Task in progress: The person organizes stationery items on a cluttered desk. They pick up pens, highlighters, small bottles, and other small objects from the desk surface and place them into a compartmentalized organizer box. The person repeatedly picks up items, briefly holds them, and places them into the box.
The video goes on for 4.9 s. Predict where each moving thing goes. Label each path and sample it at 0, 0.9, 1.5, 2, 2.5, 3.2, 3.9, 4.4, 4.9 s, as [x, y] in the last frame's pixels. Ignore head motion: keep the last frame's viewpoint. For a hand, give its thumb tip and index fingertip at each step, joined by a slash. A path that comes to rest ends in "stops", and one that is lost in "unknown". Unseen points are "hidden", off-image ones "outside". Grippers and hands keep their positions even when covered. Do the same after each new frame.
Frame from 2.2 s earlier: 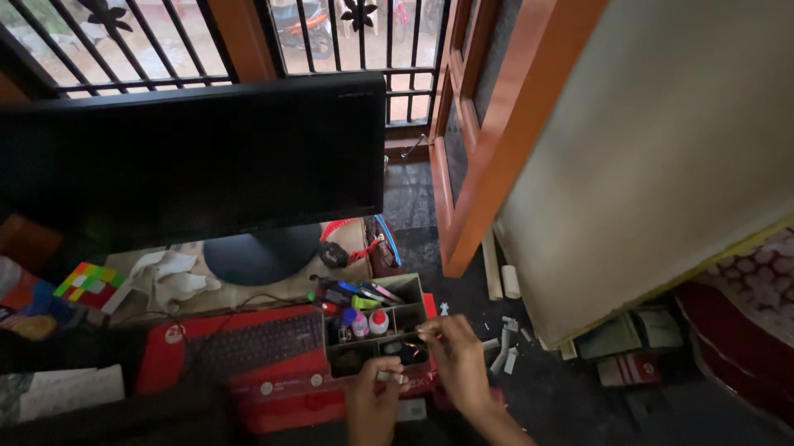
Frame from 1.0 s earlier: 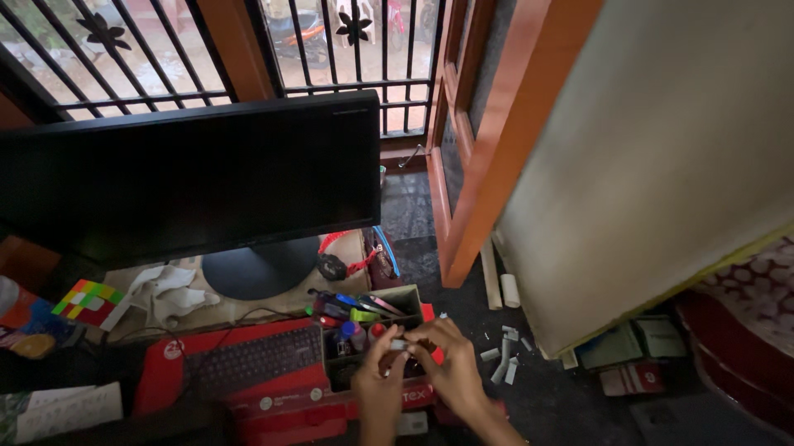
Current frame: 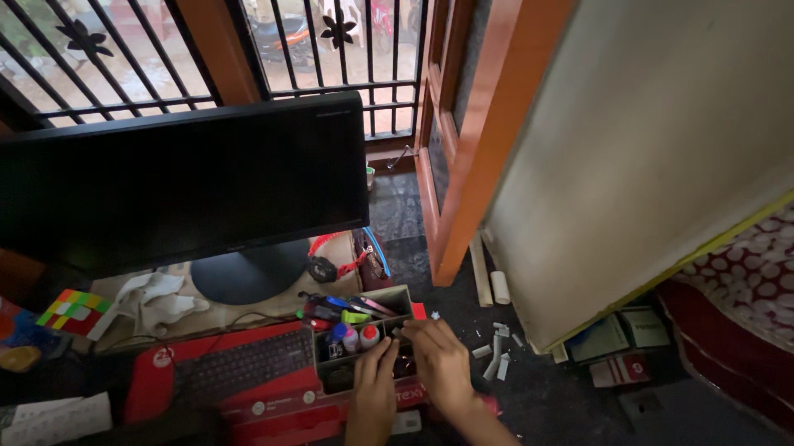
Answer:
short grey staple strip: [481, 352] [443, 345] [413, 340] hidden hidden hidden hidden hidden hidden
small shiny staple piece: [501, 330] [501, 330] [501, 330] [501, 330] [486, 334] [469, 339] [424, 331] hidden hidden
right hand: [416, 343]/[407, 331] [483, 354]/[472, 346] [424, 349]/[422, 335] [410, 352]/[407, 334] [490, 346]/[487, 317] [490, 341]/[491, 330] [430, 338]/[427, 328] [409, 340]/[408, 327] [446, 346]/[451, 326]

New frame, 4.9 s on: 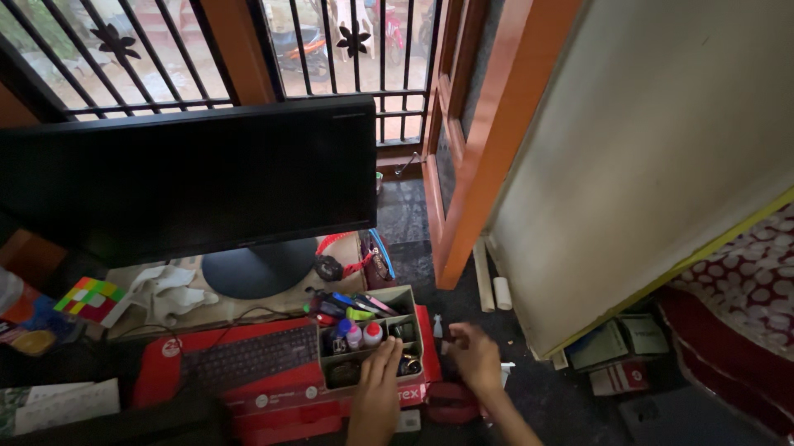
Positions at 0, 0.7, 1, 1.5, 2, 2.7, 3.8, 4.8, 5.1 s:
long grey staple strip: [492, 354] [492, 354] [492, 354] [492, 354] hidden hidden hidden [456, 361] [445, 355]
long grey staple strip: [490, 375] [490, 375] [490, 375] [490, 375] [490, 375] [490, 375] [490, 375] [467, 371] [452, 360]
right hand: [449, 345]/[454, 326] [444, 333]/[445, 330] [423, 332]/[420, 327] [415, 340]/[412, 332] [466, 346]/[475, 329] [450, 334]/[449, 326] [419, 350]/[416, 334] [464, 357]/[468, 350] [461, 344]/[459, 340]

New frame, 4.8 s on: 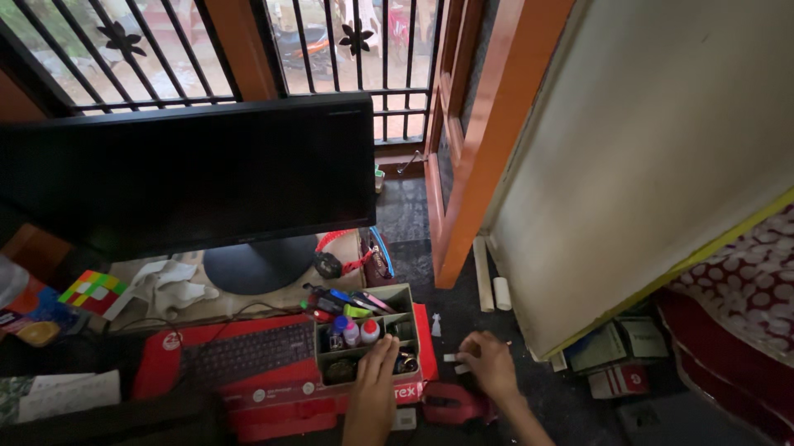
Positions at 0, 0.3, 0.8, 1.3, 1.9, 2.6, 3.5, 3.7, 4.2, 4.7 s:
long grey staple strip: [452, 358] [442, 352] [442, 352] [442, 352] [442, 352] [442, 352] [442, 351] [441, 336] [406, 325] hidden
long grey staple strip: [463, 368] [447, 357] [447, 357] [447, 357] [447, 357] [447, 357] [447, 357] [447, 357] hidden hidden
bright silver staple strip: hidden hidden [444, 338] [398, 320] [395, 323] hidden hidden hidden hidden hidden
right hand: [460, 354]/[465, 348] [458, 341]/[457, 338] [449, 327]/[443, 327] [402, 318]/[400, 310] [401, 320]/[399, 311] [434, 324]/[430, 316] [446, 353]/[452, 347] [448, 341]/[450, 334] [417, 323]/[418, 315] [400, 326]/[394, 318]

